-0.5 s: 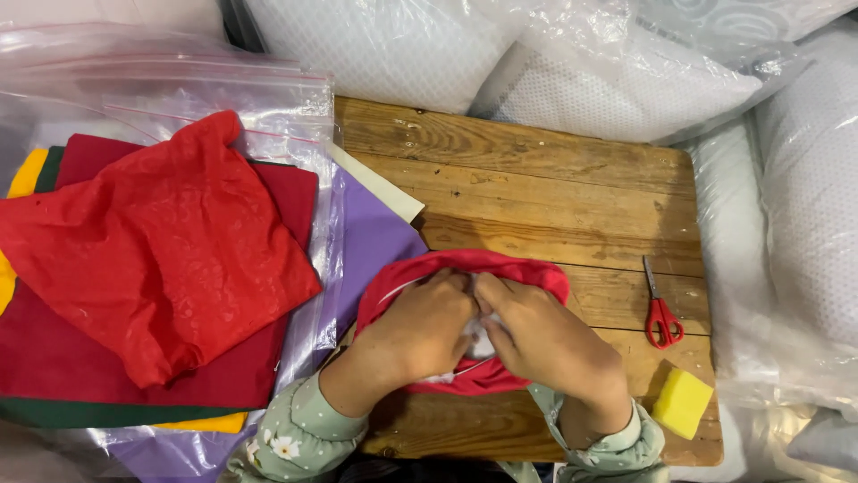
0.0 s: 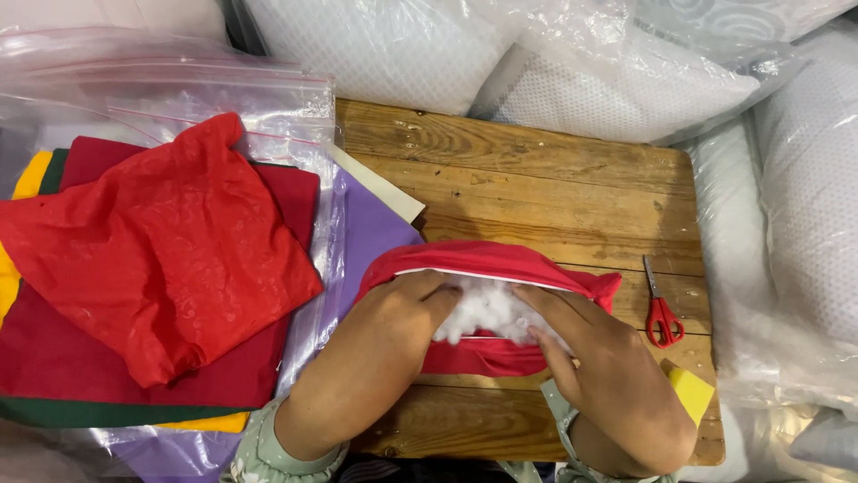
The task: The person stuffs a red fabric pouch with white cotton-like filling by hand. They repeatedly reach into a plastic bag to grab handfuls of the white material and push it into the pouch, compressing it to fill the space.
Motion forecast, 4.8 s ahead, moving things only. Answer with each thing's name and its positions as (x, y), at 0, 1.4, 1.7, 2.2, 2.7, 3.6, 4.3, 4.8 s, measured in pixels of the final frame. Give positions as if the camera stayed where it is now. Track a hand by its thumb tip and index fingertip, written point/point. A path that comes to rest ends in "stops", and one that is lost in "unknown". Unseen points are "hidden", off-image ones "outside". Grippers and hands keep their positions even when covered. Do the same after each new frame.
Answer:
red zippered fabric pouch: (483, 306) (478, 301) (480, 298) (472, 297) (463, 316) (489, 302) (469, 309) (473, 313)
white cotton stuffing: (485, 311) (454, 303) (460, 296) (475, 308) (467, 306) (499, 326) (480, 317) (469, 335)
left hand: (442, 322)/(464, 306) (383, 299)/(398, 260) (388, 289)/(388, 260) (450, 310)/(475, 307) (423, 297)/(428, 304) (447, 324)/(482, 286) (430, 296)/(443, 316) (416, 304)/(438, 322)
right hand: (533, 333)/(516, 287) (484, 342)/(477, 336) (502, 327)/(497, 303) (499, 317)/(488, 305) (494, 322)/(477, 289) (523, 356)/(502, 294) (508, 315)/(493, 312) (463, 349)/(459, 278)

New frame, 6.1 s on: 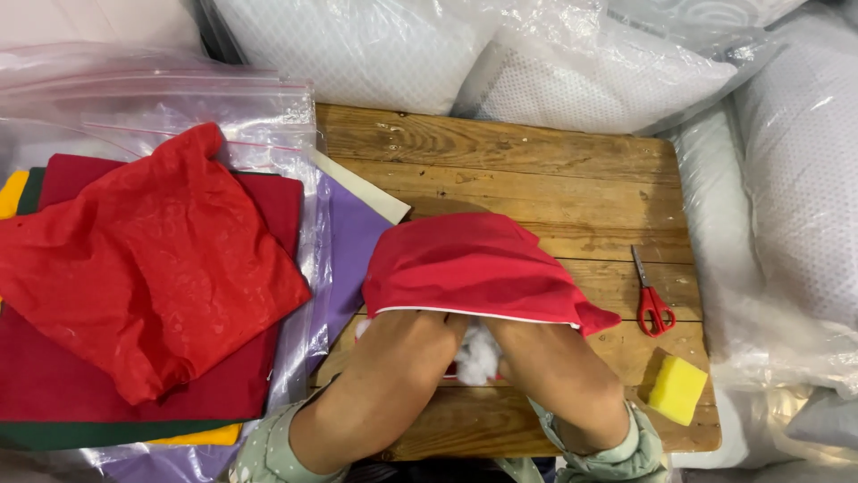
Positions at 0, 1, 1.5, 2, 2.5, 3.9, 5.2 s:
red zippered fabric pouch: (475, 284) (492, 295) (488, 291) (491, 290) (507, 299) (492, 291) (448, 297)
white cotton stuffing: (477, 352) (459, 292) (470, 286) (494, 284) stops
left hand: (410, 334)/(451, 321) (446, 308)/(421, 326) (406, 285)/(414, 275) (436, 345)/(425, 333) (390, 297)/(392, 294) (392, 252)/(409, 250) (506, 339)/(518, 334)
right hand: (480, 353)/(460, 303) (474, 323)/(483, 318) (514, 313)/(510, 315) (576, 277)/(578, 264) (606, 305)/(613, 296) (623, 300)/(618, 291) (595, 333)/(608, 340)

